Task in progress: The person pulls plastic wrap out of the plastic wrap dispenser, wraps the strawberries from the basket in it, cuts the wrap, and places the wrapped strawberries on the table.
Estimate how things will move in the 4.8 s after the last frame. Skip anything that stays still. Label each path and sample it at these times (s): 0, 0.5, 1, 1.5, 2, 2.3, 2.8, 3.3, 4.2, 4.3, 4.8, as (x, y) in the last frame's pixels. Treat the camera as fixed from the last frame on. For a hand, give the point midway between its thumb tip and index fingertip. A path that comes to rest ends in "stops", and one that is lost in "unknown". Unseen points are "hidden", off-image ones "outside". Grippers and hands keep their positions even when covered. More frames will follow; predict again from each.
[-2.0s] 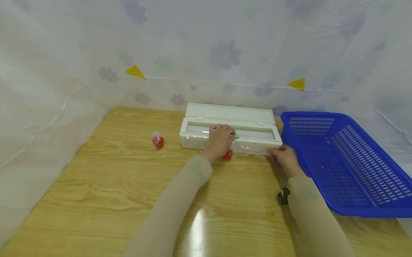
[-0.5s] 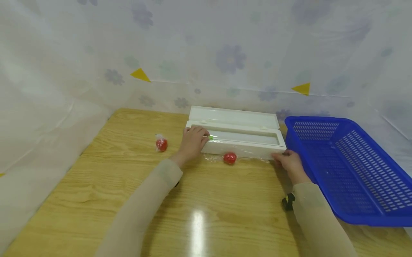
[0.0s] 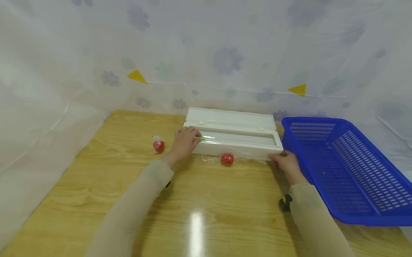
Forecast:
red strawberry: (227, 159) (227, 159) (227, 159) (227, 159) (227, 159) (227, 159) (227, 159) (227, 159) (234, 162) stops
green slide cutter: (202, 138) (193, 140) (191, 138) (186, 138) stops
left hand: (204, 138) (194, 138) (192, 137) (187, 137) (195, 138) (206, 151) (219, 158) (223, 162) (225, 160) (226, 159) (230, 160)
right hand: (274, 156) (275, 157) (274, 157) (274, 156) (274, 156) (276, 160) (272, 167) (265, 167) (241, 162) stops

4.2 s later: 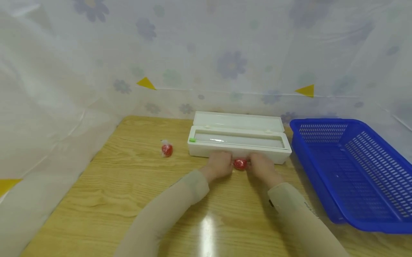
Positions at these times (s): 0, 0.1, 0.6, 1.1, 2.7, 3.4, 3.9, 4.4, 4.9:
red strawberry: (240, 164) (240, 164) (242, 163) (243, 161) (243, 152) (243, 153) (237, 144) (235, 146) (237, 147)
clear plastic wrap sheet: (241, 163) (241, 163) (242, 163) (244, 161) (244, 154) (245, 152) (237, 146) (235, 148) (237, 149)
left hand: (232, 162) (233, 162) (237, 162) (245, 156) (244, 149) (246, 151) (239, 143) (237, 144) (240, 146)
right hand: (248, 165) (248, 165) (249, 163) (248, 162) (253, 149) (253, 151) (250, 151) (248, 147) (242, 146)

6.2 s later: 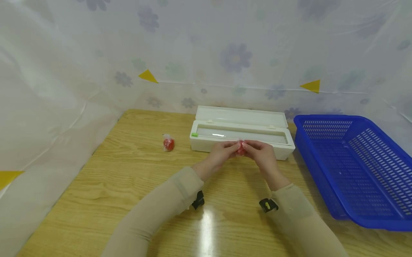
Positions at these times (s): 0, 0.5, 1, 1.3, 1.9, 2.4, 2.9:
red strawberry: (241, 148) (240, 146) (240, 146) (235, 147) (189, 126) (155, 133) hidden
clear plastic wrap sheet: (241, 147) (240, 146) (240, 146) (235, 147) (189, 126) (155, 133) hidden
left hand: (243, 144) (241, 141) (240, 142) (237, 140) (191, 120) (155, 127) unknown

